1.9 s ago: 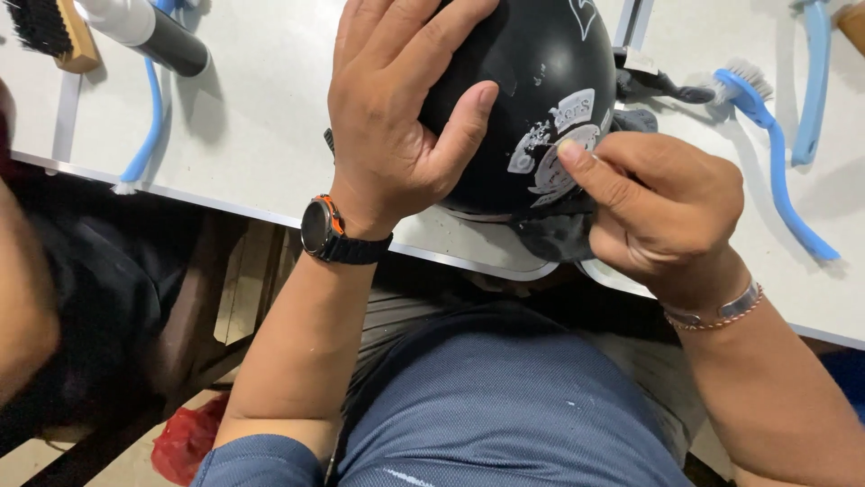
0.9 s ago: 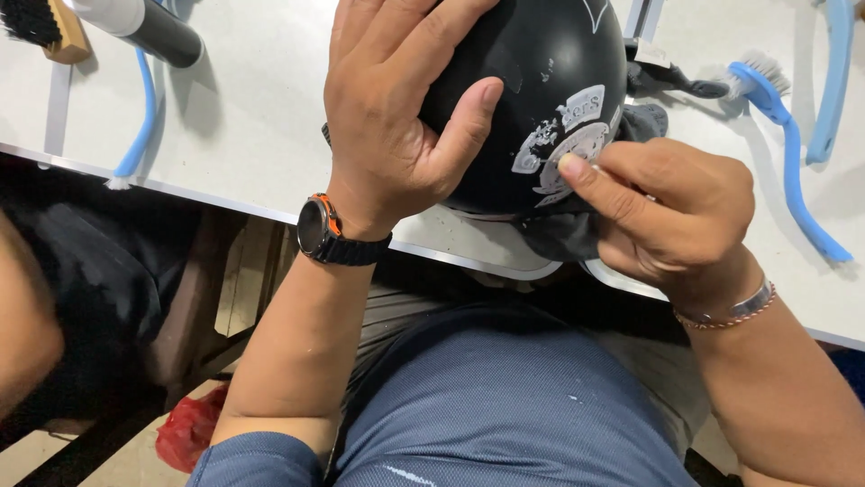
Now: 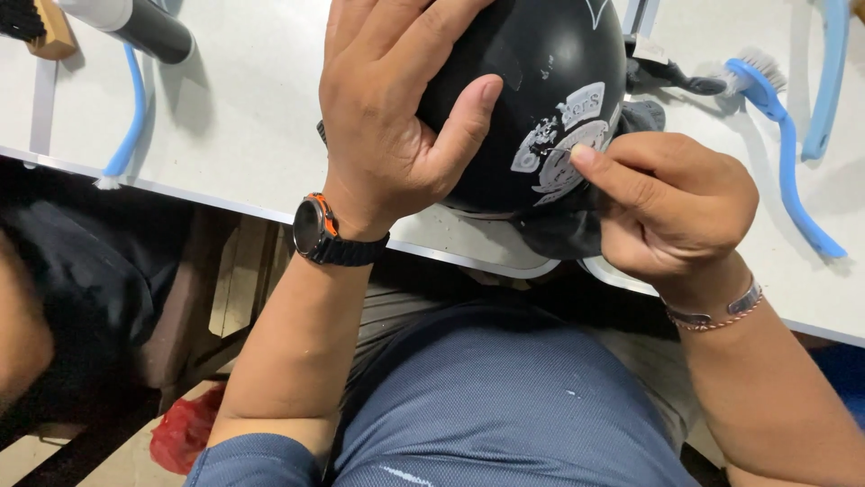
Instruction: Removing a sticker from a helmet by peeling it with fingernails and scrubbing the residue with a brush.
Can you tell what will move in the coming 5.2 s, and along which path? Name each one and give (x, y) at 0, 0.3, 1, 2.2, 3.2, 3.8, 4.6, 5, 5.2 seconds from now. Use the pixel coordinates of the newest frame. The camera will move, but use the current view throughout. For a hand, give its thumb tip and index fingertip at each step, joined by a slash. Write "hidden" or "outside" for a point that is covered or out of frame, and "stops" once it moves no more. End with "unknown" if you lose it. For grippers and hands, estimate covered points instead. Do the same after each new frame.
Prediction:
thin metal hook pick: (561, 152) (562, 148) (546, 171) (529, 186) (555, 157) (537, 174) (553, 143) (541, 155) (542, 150)
left hand: (491, 71)/outside (488, 69)/outside (489, 73)/outside (487, 73)/outside (490, 74)/(485, 12) (488, 76)/(484, 10) (492, 76)/(481, 18) (488, 75)/(483, 6) (490, 74)/(483, 8)
right hand: (637, 159)/(582, 152) (628, 154)/(581, 152) (614, 172)/(565, 173) (582, 190)/(545, 187) (620, 167)/(575, 161) (605, 174)/(553, 176) (621, 147)/(573, 145) (613, 154)/(557, 157) (609, 154)/(558, 154)

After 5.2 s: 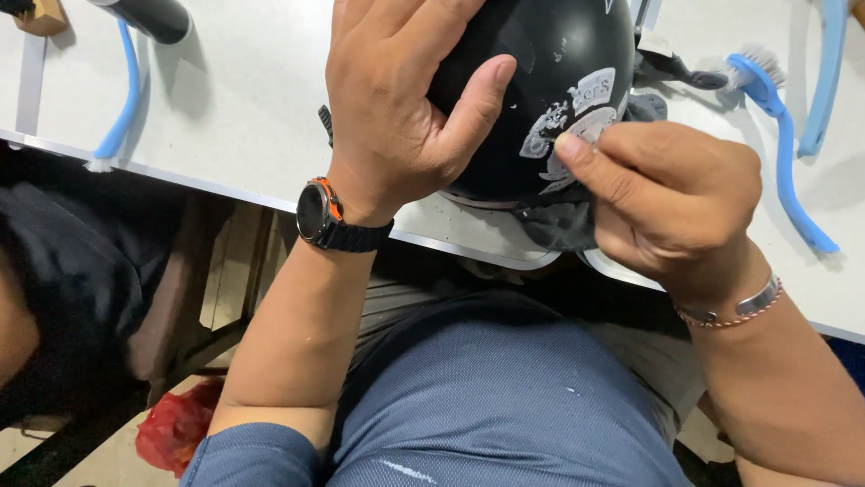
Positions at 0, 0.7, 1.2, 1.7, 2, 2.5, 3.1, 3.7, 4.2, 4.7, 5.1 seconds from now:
black helmet with white decals: (506, 74) (507, 72) (512, 69) (514, 61) (514, 63) (514, 62) (515, 61) (512, 66) (520, 58) (525, 55) (525, 53)
thin metal hook pick: (550, 138) (565, 117) (576, 116) (589, 112) (566, 137) (558, 143) (585, 120) (602, 106) (621, 131) (608, 115) (607, 129)
right hand: (616, 143)/(567, 142) (631, 126)/(578, 122) (627, 127)/(589, 123) (615, 124)/(604, 121) (603, 145)/(582, 138) (603, 148)/(577, 145) (607, 132)/(599, 123) (627, 123)/(615, 116) (628, 136)/(627, 124) (628, 130)/(618, 115) (609, 129)/(611, 145)

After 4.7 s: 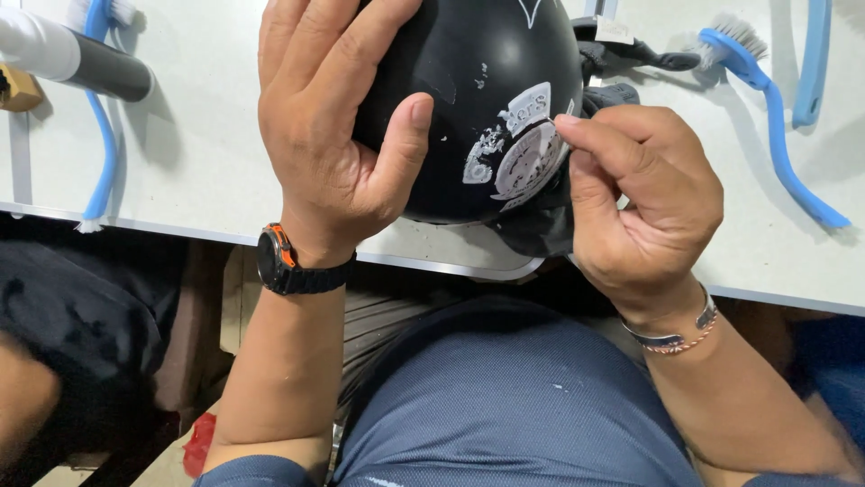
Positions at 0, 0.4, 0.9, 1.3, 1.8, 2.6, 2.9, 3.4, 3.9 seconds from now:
black helmet with white decals: (446, 89) (446, 88) (443, 93) (446, 93) (451, 92) (453, 83) (461, 80) (463, 85) (468, 84)
thin metal hook pick: (558, 127) (559, 142) (579, 173) (584, 163) (605, 154) (581, 170) (526, 171) (538, 151) (550, 147)
left hand: (420, 95)/outside (419, 94)/outside (418, 96)/(415, 1) (420, 91)/outside (420, 96)/outside (413, 104)/outside stops
right hand: (582, 140)/(567, 127) (559, 143)/(566, 157) (529, 137)/(551, 173) (540, 121)/(561, 166) (562, 109)/(572, 145) (580, 182)/(584, 143) (546, 190)/(544, 174) (560, 174)/(559, 159) (560, 177)/(563, 155)

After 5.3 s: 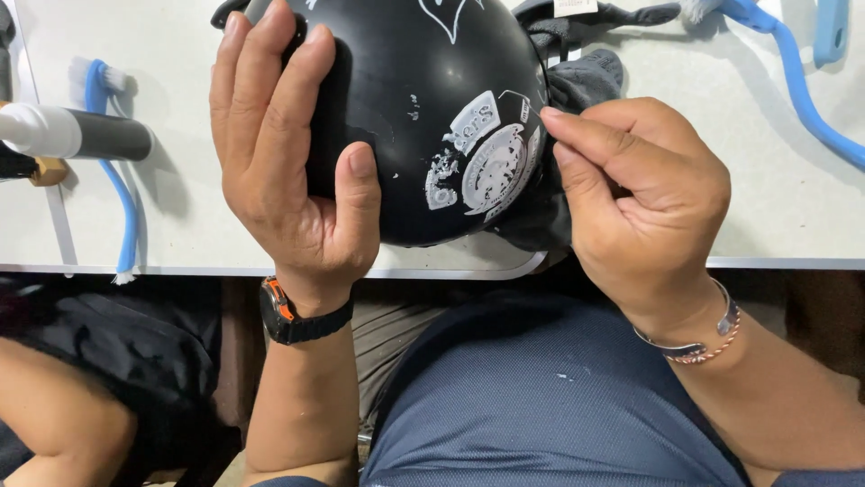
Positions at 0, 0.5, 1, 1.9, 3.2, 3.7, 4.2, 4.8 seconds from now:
black helmet with white decals: (409, 110) (410, 111) (409, 112) (394, 111) (432, 113) (439, 60) (377, 77) (326, 75)
thin metal hook pick: (539, 114) (540, 117) (535, 116) (545, 156) (796, 163) (759, 78) (643, 118) (611, 124)
left hand: (353, 149)/(322, 44) (351, 147)/(319, 41) (354, 149)/(321, 43) (358, 143)/(324, 40) (356, 145)/(324, 46) (364, 132)/(322, 41) (350, 141)/(339, 34) (358, 156)/(344, 41)
right hand: (563, 132)/(552, 120) (561, 132)/(545, 121) (564, 128)/(550, 118) (589, 131)/(587, 102) (657, 139)/(659, 126) (644, 153)/(635, 135) (656, 151)/(664, 122) (651, 156)/(664, 124)

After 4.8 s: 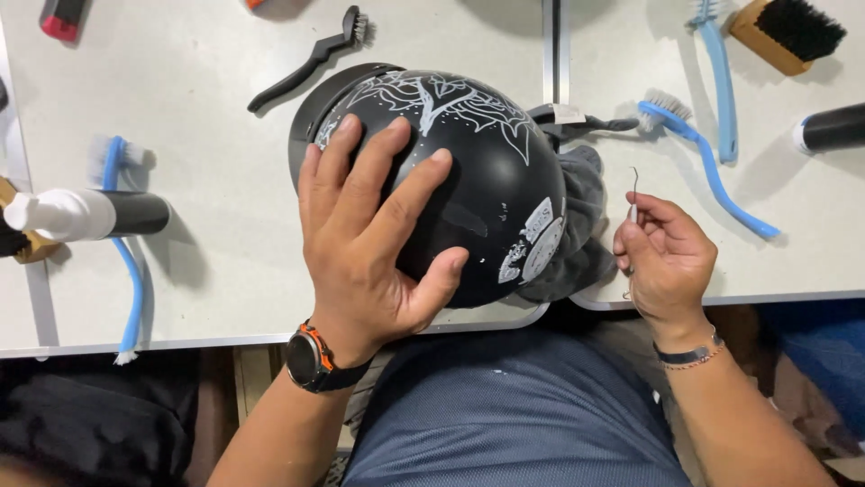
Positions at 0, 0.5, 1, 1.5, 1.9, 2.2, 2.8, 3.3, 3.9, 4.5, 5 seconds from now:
black helmet with white decals: (432, 187) (450, 198) (484, 221) (460, 222) (449, 228) (453, 226) (463, 226) (463, 226) (473, 222) (470, 227) (460, 225)
thin metal hook pick: (632, 219) (653, 229) stops
blue curved scrub brush: (707, 162) (707, 162) (710, 160) (679, 225) (583, 284) (589, 272) (614, 221) (594, 256) (586, 274) (584, 265) (587, 274)
left hand: (463, 250)/(443, 160) (449, 254)/(439, 161) (443, 260)/(446, 163) (437, 250)/(439, 160) (437, 249)/(441, 161) (434, 244)/(440, 162) (439, 249)/(443, 161) (436, 246)/(443, 161) (440, 250)/(441, 162) (440, 250)/(442, 160) (433, 248)/(436, 163)
right hand: (625, 224)/(631, 199) (636, 225)/(637, 202) (704, 170)/(719, 129) (665, 250)/(659, 208) (568, 277)/(568, 256) (572, 258)/(583, 247) (603, 200)/(606, 188) (595, 245)/(583, 234) (578, 253)/(583, 240) (588, 267)/(569, 242) (594, 264)/(576, 256)

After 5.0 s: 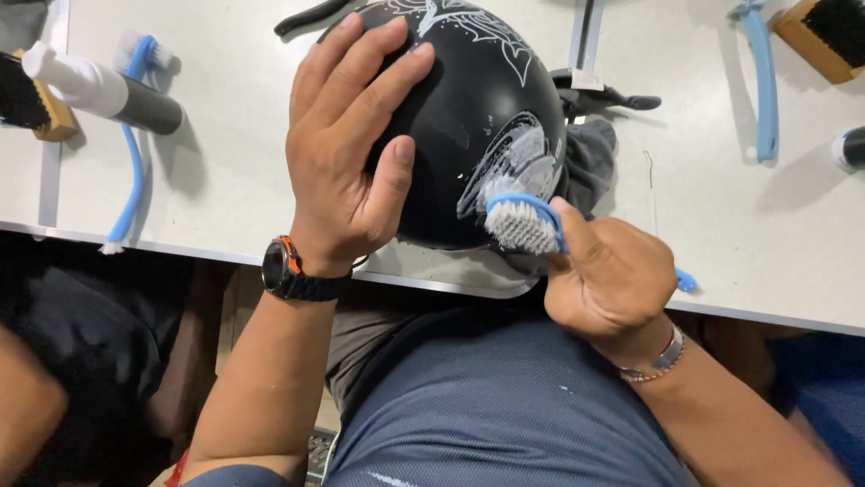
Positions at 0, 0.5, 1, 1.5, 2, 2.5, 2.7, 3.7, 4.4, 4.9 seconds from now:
blue curved scrub brush: (574, 238) (601, 209) (607, 200) (617, 202) (599, 224) (598, 227) (580, 228) (603, 188) (630, 190) (594, 205)
right hand: (583, 230)/(562, 207) (596, 206)/(592, 174) (609, 183)/(597, 160) (615, 198)/(614, 160) (592, 213)/(570, 188) (594, 218)/(562, 195) (562, 218)/(541, 198) (583, 162)/(597, 141) (609, 170)/(592, 144) (582, 185)/(566, 164)

